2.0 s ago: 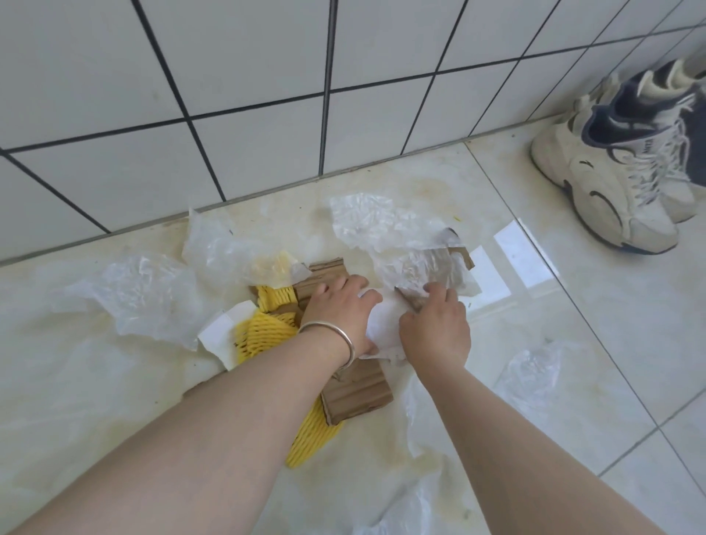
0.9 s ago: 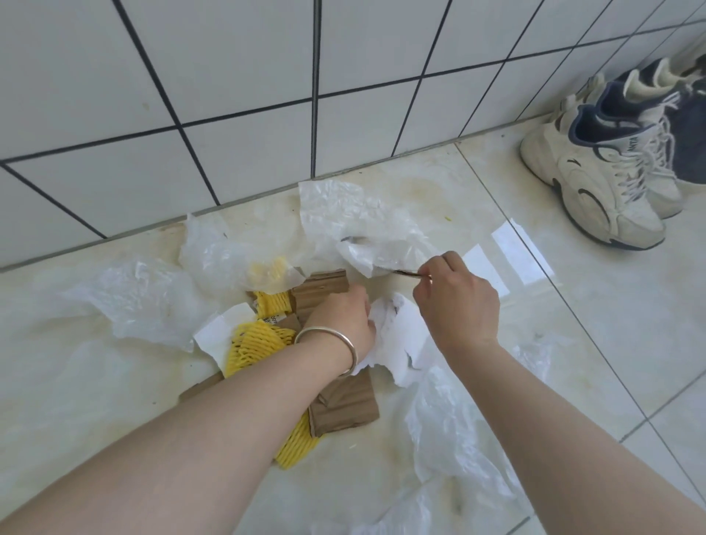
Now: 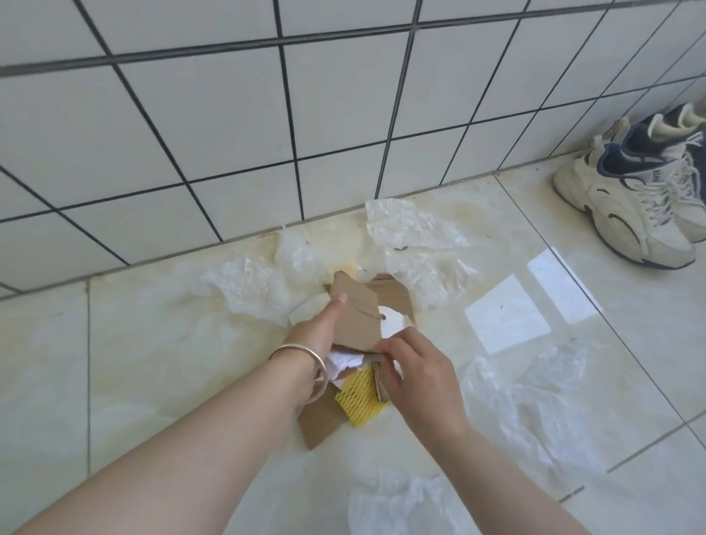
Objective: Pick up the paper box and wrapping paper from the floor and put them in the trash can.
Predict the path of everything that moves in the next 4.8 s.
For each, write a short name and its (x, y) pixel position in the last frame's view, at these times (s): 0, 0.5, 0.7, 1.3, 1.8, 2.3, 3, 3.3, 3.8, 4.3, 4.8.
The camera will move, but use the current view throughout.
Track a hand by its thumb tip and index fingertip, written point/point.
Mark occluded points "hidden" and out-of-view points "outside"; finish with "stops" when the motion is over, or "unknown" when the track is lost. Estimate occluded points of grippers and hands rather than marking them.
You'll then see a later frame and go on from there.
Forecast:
torn corrugated cardboard piece: (355, 312) (251, 311) (226, 330) (289, 365) (284, 393) (278, 387) (264, 365) (183, 388) hidden hidden outside
crumpled white paper: (345, 360) (268, 371) (248, 387) (288, 432) (276, 461) (271, 454) (278, 436) (224, 488) hidden hidden hidden
small brown cardboard piece: hidden hidden hidden (385, 308) (388, 315) (372, 343) (376, 324) (258, 366) hidden hidden outside
left hand: (349, 293)/(341, 326) (257, 322)/(233, 318) (235, 341)/(227, 341) (294, 371)/(294, 367) (287, 397)/(293, 384) (284, 388)/(288, 377) (267, 370)/(268, 363) (201, 400)/(208, 390) unknown
right hand: (385, 349)/(377, 353) (388, 342)/(391, 333) (381, 340)/(412, 326) (360, 325)/(356, 335) (411, 323)/(408, 298) (377, 323)/(374, 320) (368, 302)/(380, 311) (259, 347)/(259, 352) unknown

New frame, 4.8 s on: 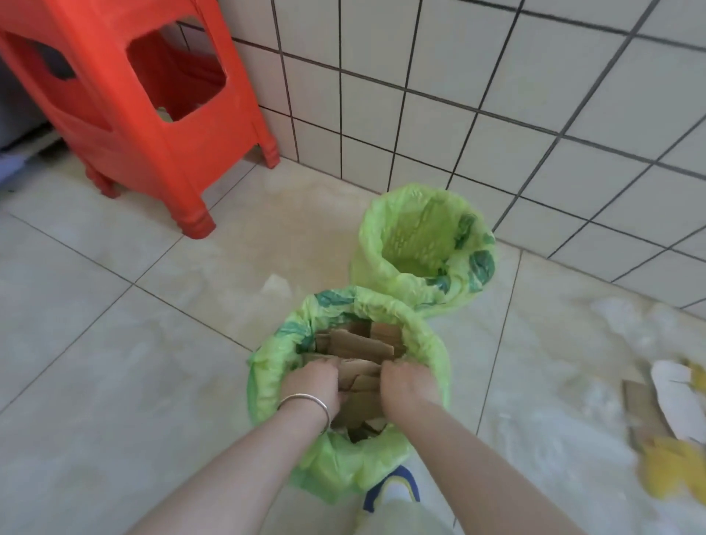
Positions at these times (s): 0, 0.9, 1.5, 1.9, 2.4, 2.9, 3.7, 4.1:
white card with brown cardboard: (675, 403) (675, 403) (675, 403) (675, 403) (679, 397) (678, 396) outside (697, 380)
left hand: (341, 384)/(336, 366) (599, 402)/(602, 380) outside (664, 420)/(658, 421) (671, 403)/(617, 380) (671, 403)/(636, 397) (683, 367)/(673, 354) (681, 394)/(688, 386)
right hand: (396, 381)/(389, 373) (615, 394)/(649, 435) outside outside outside outside outside outside

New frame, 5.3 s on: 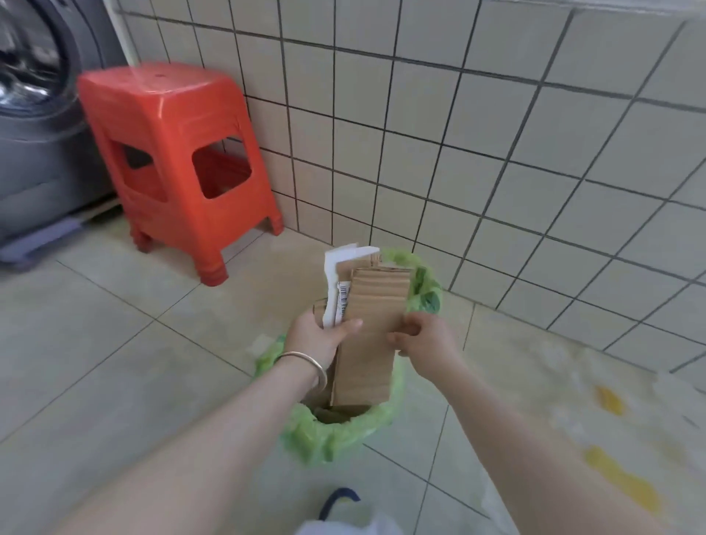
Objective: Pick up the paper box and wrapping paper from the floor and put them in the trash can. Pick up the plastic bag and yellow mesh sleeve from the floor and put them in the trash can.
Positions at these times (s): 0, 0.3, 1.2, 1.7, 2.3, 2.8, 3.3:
long brown cardboard strip: (370, 336) (331, 354) (338, 383) (341, 357) (388, 382) hidden hidden
white card with brown cardboard: (334, 292) (302, 318) (324, 346) hidden hidden hidden hidden
thin white plastic bags: outside outside outside outside outside outside (535, 524)
left hand: (362, 320)/(351, 320) (323, 348)/(315, 334) (305, 382)/(309, 379) (335, 371)/(320, 327) (526, 510)/(547, 484) outside/(542, 521) outside/(524, 509)
right hand: (392, 338)/(393, 332) (353, 355)/(353, 346) (329, 386)/(363, 371) (352, 370)/(362, 358) outside/(555, 526) outside/(606, 532) outside/(622, 526)

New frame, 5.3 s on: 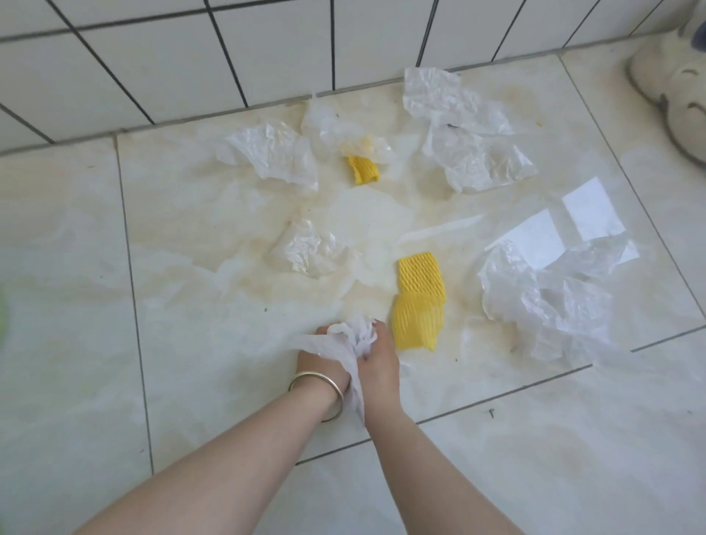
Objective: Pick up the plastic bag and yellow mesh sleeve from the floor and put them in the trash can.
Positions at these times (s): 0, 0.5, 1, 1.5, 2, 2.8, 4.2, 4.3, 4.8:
thin white plastic bags: (349, 344) (98, 307) hidden outside hidden hidden hidden hidden hidden
large clear plastic bag: (548, 300) (548, 300) (548, 300) (548, 300) (548, 300) (548, 300) (486, 275) (461, 277) (383, 207)
yellow mesh sleeves: (418, 301) (418, 301) hidden hidden hidden hidden (438, 303) (436, 300) (323, 268)
right hand: (350, 343)/(352, 323) outside/(111, 284) outside outside outside (464, 312)/(435, 291) (495, 292)/(497, 293) (476, 295)/(479, 295) (388, 219)/(394, 202)

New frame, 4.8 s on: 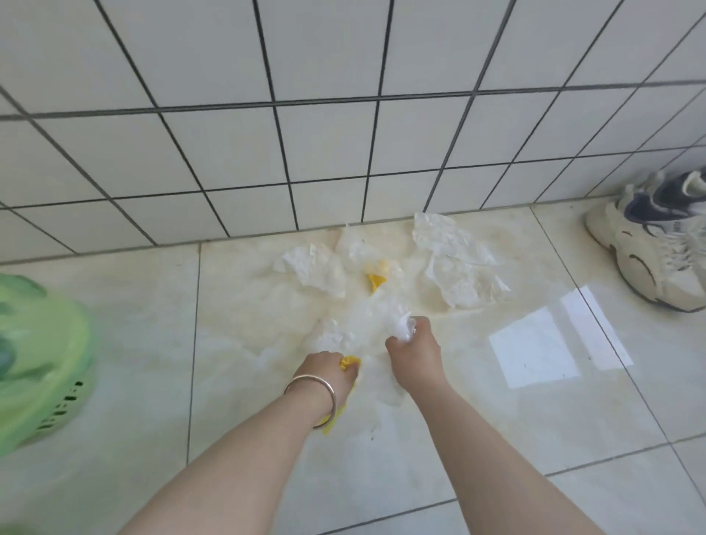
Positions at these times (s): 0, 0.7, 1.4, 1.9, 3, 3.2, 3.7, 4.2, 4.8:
large clear plastic bag: (392, 325) (348, 327) (246, 286) outside outside stops
yellow mesh sleeves: (345, 366) (307, 354) (206, 286) outside outside stops
crinkled clear plastic bag: (458, 261) (458, 261) (458, 261) (458, 261) (458, 261) (458, 261) (458, 261) (448, 251) (379, 279)
left hand: (351, 360)/(339, 376) (316, 334)/(306, 324) (238, 271)/(247, 294) outside (16, 264)/(24, 253) (236, 280)/(237, 267) (367, 286)/(332, 250) (392, 289)/(366, 252) (372, 277)/(366, 280)
right hand: (395, 336)/(400, 323) (353, 344)/(349, 351) (234, 292)/(236, 290) outside (5, 268)/outside (249, 271)/(244, 261) (443, 272)/(458, 255) (445, 277)/(442, 249) (382, 280)/(371, 276)

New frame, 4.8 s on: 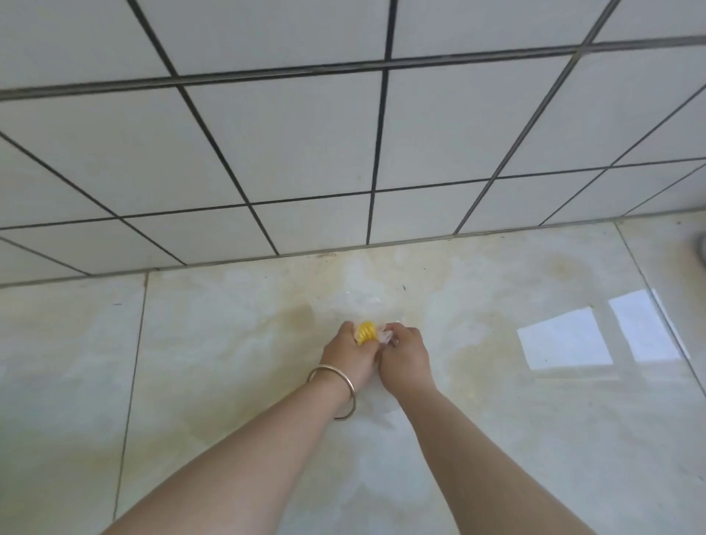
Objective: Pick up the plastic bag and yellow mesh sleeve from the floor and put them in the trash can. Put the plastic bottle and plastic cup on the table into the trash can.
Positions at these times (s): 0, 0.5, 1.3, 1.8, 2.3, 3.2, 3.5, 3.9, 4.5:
small yellow mesh sleeve with clear plastic: (365, 332) (109, 365) hidden outside outside hidden hidden hidden hidden
crinkled clear plastic bag: (386, 334) (134, 314) hidden outside outside hidden hidden hidden hidden
left hand: (374, 340)/(366, 342) (144, 350)/(156, 339) unknown
right hand: (390, 343)/(374, 333) (163, 379)/(125, 390) unknown

